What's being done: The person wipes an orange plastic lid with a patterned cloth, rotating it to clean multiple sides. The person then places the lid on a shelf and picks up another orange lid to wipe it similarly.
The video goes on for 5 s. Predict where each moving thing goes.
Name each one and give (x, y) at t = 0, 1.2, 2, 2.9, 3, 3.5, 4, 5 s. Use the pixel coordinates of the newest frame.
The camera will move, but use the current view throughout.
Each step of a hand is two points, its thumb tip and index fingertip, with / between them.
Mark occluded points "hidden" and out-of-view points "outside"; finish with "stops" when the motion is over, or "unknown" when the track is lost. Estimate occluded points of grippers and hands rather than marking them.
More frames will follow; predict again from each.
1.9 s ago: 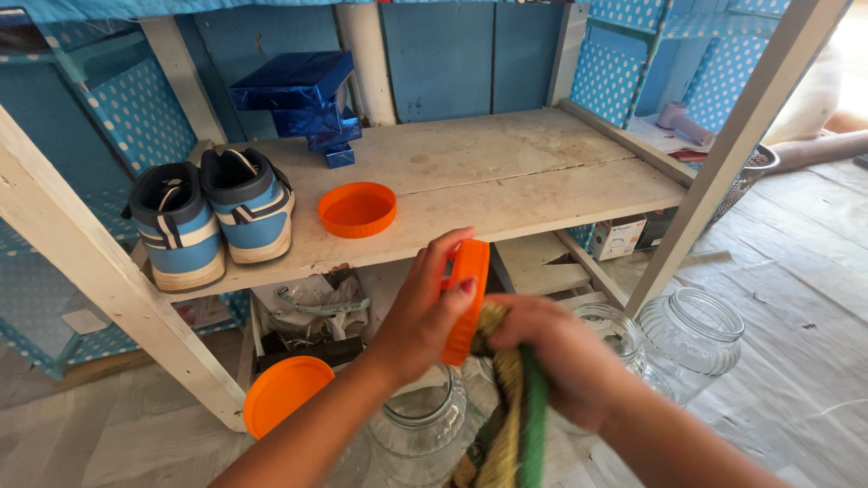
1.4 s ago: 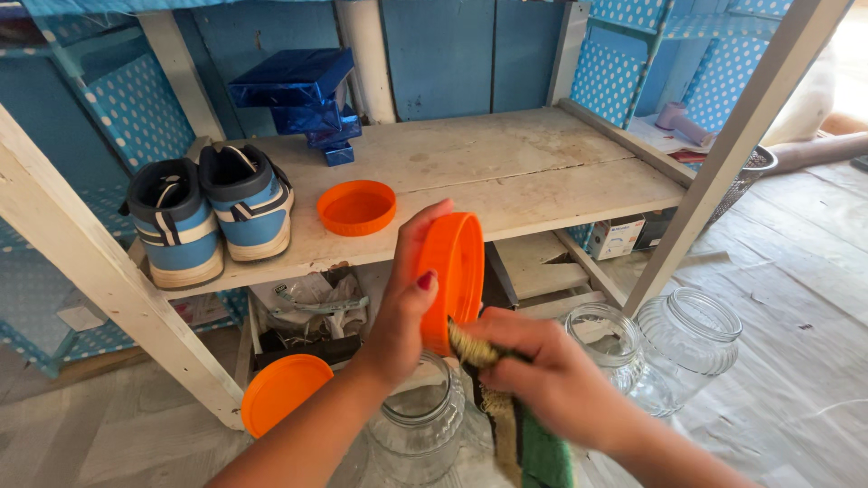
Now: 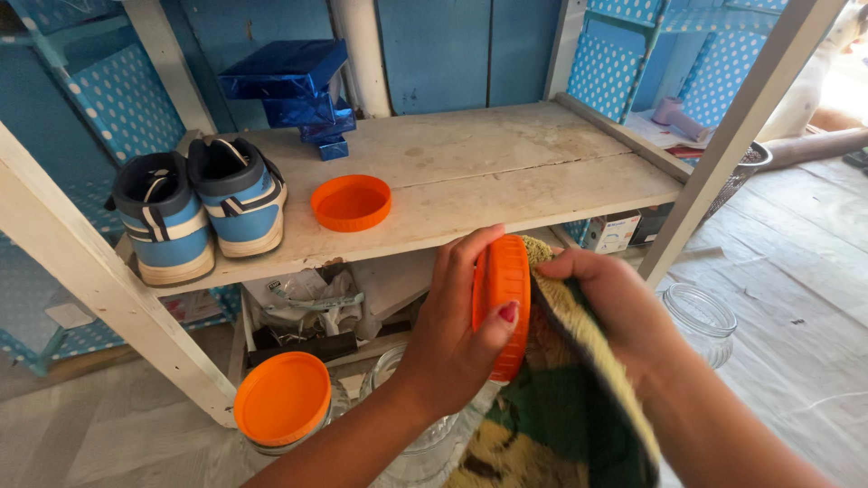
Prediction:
orange plastic lid: (505, 301) (461, 325) (450, 312) (417, 245) (423, 223) (417, 206) (432, 263) (433, 257)
green and yellow patterned cloth: (563, 400) (478, 294) (471, 307) (489, 376) (481, 341) (451, 334) (459, 366) (458, 355)
left hand: (505, 305)/(491, 234) (429, 245)/(496, 266) (409, 236)/(477, 254) (374, 191)/(436, 196) (389, 164)/(443, 163) (378, 154)/(430, 161) (406, 195)/(460, 213) (397, 198)/(462, 208)
right hand: (535, 261)/(496, 264) (508, 349)/(443, 313) (523, 351)/(441, 317) (491, 299)/(435, 261) (473, 242)/(438, 189) (436, 225)/(434, 192) (472, 264)/(443, 223) (455, 263)/(417, 232)

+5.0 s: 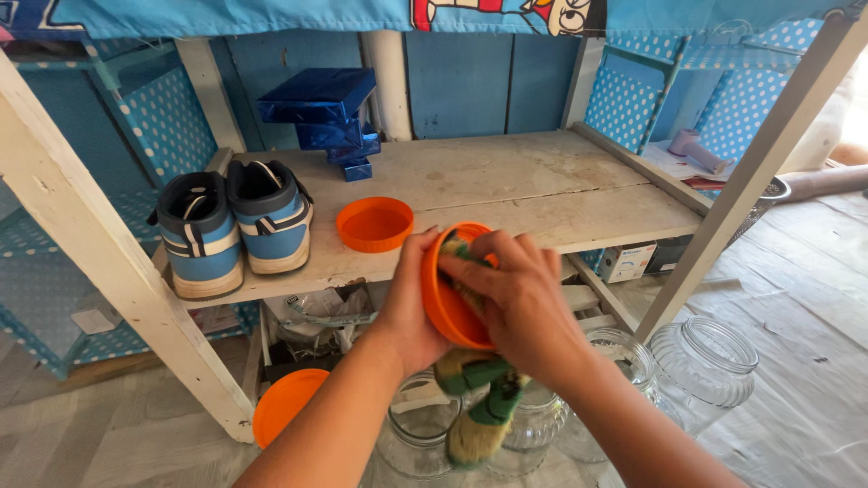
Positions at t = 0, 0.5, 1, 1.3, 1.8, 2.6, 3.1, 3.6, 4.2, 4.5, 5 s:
orange plastic lid: (458, 287) (433, 264) (470, 285) (472, 286) (485, 298) (495, 313) (524, 295) (514, 284) (527, 272) (570, 232) (614, 377)
green and yellow patterned cloth: (481, 386) (481, 361) (511, 376) (521, 375) (506, 382) (530, 401) (535, 393) (570, 351) (630, 390) (655, 379) (711, 400)
left hand: (427, 230)/(488, 241) (391, 220)/(434, 229) (468, 273)/(479, 261) (479, 305)/(488, 281) (489, 328)/(499, 301) (508, 337)/(512, 289) (551, 331)/(520, 263) (537, 322)/(526, 267) (547, 303)/(531, 254) (603, 236)/(567, 211) (646, 393)/(614, 340)
right hand: (480, 295)/(446, 263) (463, 323)/(444, 299) (533, 278)/(502, 275) (532, 277)/(510, 280) (522, 301)/(512, 301) (565, 309)/(522, 304) (606, 299)/(556, 273) (619, 239)/(600, 222) (601, 332)/(620, 292) (672, 259)/(651, 275) (682, 368)/(697, 341)

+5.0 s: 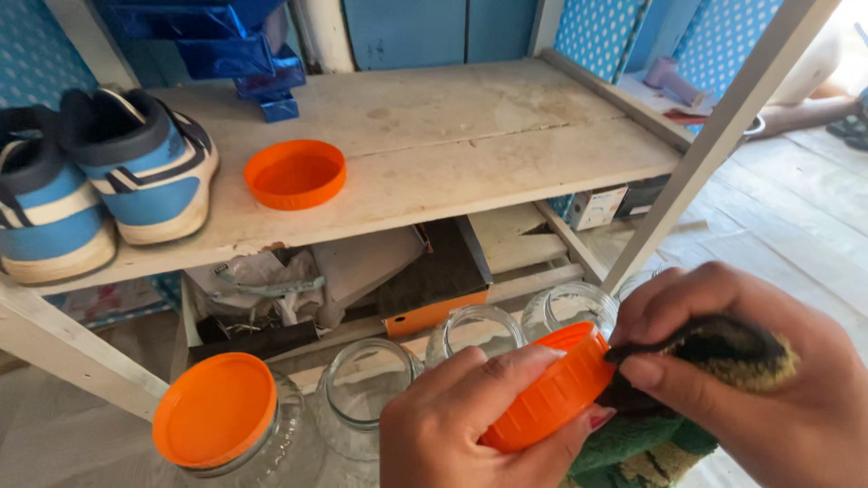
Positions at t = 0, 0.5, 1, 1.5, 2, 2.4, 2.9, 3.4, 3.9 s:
orange plastic lid: (549, 393) (554, 430) (538, 419) (550, 453) (574, 468) (587, 468) (534, 415) (482, 387) (505, 388)
green and yellow patterned cloth: (665, 413) (657, 470) (633, 471) (631, 486) (695, 446) (695, 442) (594, 453) (535, 406) (686, 400)
left hand: (588, 411)/(548, 347) (596, 457)/(562, 382) (582, 461)/(553, 393) (588, 475)/(562, 412) outside/(586, 429) outside/(594, 447) (586, 450)/(562, 379) (514, 397)/(510, 359) (517, 426)/(505, 355)
right hand: (631, 373)/(647, 340) (617, 431)/(613, 395) (611, 446)/(595, 399) (598, 461)/(584, 408) (701, 393)/(646, 340) (685, 394)/(662, 367) (610, 423)/(604, 391) (581, 393)/(570, 368) (710, 352)/(663, 308)

